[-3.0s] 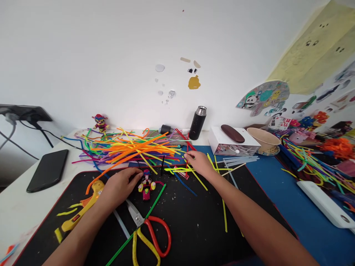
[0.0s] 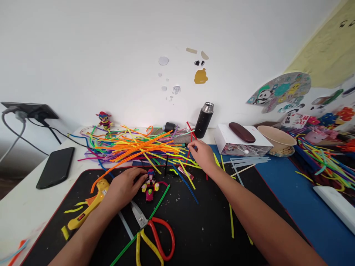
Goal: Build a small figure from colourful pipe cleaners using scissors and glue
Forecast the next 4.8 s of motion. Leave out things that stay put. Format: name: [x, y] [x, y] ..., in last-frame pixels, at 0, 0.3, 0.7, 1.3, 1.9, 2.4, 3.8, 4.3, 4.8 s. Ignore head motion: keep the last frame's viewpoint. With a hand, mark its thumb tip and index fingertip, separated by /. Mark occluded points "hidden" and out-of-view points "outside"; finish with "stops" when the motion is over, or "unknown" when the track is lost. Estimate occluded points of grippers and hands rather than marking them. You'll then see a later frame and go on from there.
red pipe cleaner: [190, 146] [188, 148] [188, 148] [187, 146] [181, 151] [169, 150] [177, 188] [205, 204] [210, 203]
left hand: [147, 175]/[147, 177] [147, 175]/[148, 176] [147, 175]/[147, 177] [147, 176]/[147, 177] [139, 168]/[140, 167] [154, 183]/[154, 186] [157, 193]/[144, 207] [154, 182]/[143, 196] [143, 172]/[144, 172]
right hand: [189, 147]/[188, 149] [188, 149]/[186, 150] [185, 154]/[187, 160] [184, 150]/[186, 154] [177, 154]/[177, 161] [153, 171]/[159, 180] [155, 190]/[155, 189] [152, 192]/[153, 197] [158, 182]/[162, 188]

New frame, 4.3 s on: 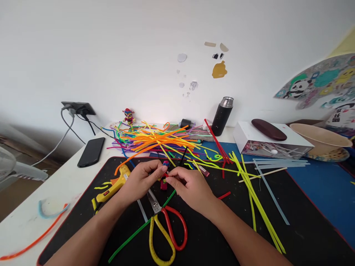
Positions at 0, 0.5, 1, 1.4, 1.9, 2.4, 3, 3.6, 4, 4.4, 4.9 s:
red pipe cleaner: [221, 197] [227, 196] [173, 169] [170, 169] [171, 170] [171, 169] [168, 171] [167, 174] [169, 171] stops
left hand: [169, 166]/[158, 179] [159, 158]/[160, 159] [164, 166]/[165, 165] [165, 167]/[166, 169] [165, 170]/[166, 172] [170, 166]/[167, 173] [166, 170]/[163, 176] [168, 176]/[163, 178] [170, 170]/[166, 172] [171, 166]/[167, 170] [170, 171]/[166, 174]
right hand: [166, 178]/[166, 183] [172, 168]/[176, 175] [173, 169]/[174, 176] [172, 172]/[171, 176] [171, 173]/[170, 178] [171, 173]/[170, 179] [171, 174]/[171, 182] [169, 176]/[169, 183] [169, 175]/[169, 184] [169, 173]/[168, 181] [172, 171]/[173, 178]

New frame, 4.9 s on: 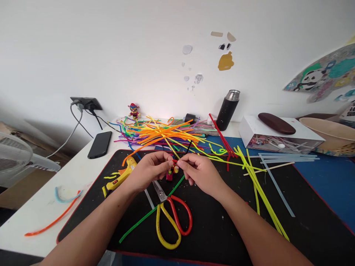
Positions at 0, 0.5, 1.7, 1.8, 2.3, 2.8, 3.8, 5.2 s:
red pipe cleaner: [176, 162] [175, 163] [177, 160] [176, 160] [174, 168] [173, 169] [174, 161] [175, 162]
left hand: [175, 162]/[171, 165] [178, 163]/[171, 165] [177, 157]/[174, 163] [174, 156]/[172, 161] [175, 167]/[173, 170] [173, 175]/[169, 178] [176, 158]/[170, 163] [177, 162]/[172, 164]
right hand: [177, 162]/[178, 169] [176, 164]/[177, 171] [176, 163]/[176, 171] [176, 164]/[176, 172] [175, 172]/[174, 180] [173, 172]/[173, 178] [173, 163]/[170, 171] [176, 163]/[175, 172]

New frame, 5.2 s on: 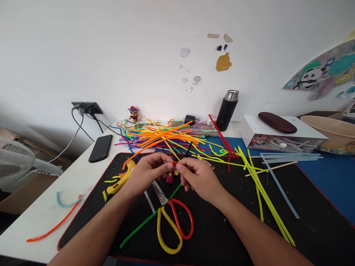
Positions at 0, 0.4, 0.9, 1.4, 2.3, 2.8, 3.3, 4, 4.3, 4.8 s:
red pipe cleaner: [175, 164] [174, 164] [173, 163] [173, 164] [174, 165] [172, 168] [172, 172] [194, 189] [193, 190] [198, 196]
left hand: [176, 164]/[172, 167] [175, 163]/[170, 167] [173, 160]/[169, 165] [174, 161]/[168, 166] [177, 167]/[172, 168] [171, 172]/[168, 170] [174, 176]/[172, 174] [176, 168]/[171, 170] [175, 170]/[170, 173] [174, 172]/[172, 175]

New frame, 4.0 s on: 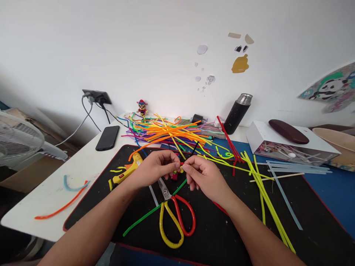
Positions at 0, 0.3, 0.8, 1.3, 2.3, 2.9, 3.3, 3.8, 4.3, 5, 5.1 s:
red pipe cleaner: [201, 188] [200, 189] [204, 195] [202, 193] [204, 190] [202, 189] [198, 194] [202, 191] [201, 191] stops
left hand: [184, 165]/[178, 167] [183, 167]/[177, 169] [182, 170]/[179, 172] [182, 169]/[178, 173] [180, 164]/[181, 168] [177, 164]/[178, 166] [176, 163]/[174, 165] [176, 154]/[173, 164] [177, 164]/[173, 169] [179, 169]/[175, 171] [180, 169]/[176, 171]
right hand: [182, 165]/[184, 171] [181, 166]/[182, 172] [181, 166]/[183, 175] [178, 169]/[181, 179] [181, 164]/[185, 171] [181, 164]/[183, 172] [178, 165]/[180, 173] [182, 164]/[181, 172] [179, 167]/[179, 175] [179, 167]/[179, 170] [180, 165]/[181, 169]

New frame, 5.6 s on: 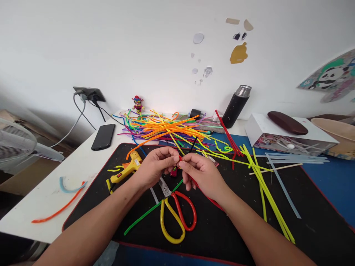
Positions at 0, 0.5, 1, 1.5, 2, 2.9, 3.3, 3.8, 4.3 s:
red pipe cleaner: [198, 185] [200, 184] [199, 186] [199, 186] [180, 161] [202, 185] stops
left hand: [182, 157]/[176, 160] [178, 154]/[174, 160] [179, 162]/[173, 165] [180, 166]/[176, 169] [181, 159]/[176, 163] [185, 156]/[178, 162] stops

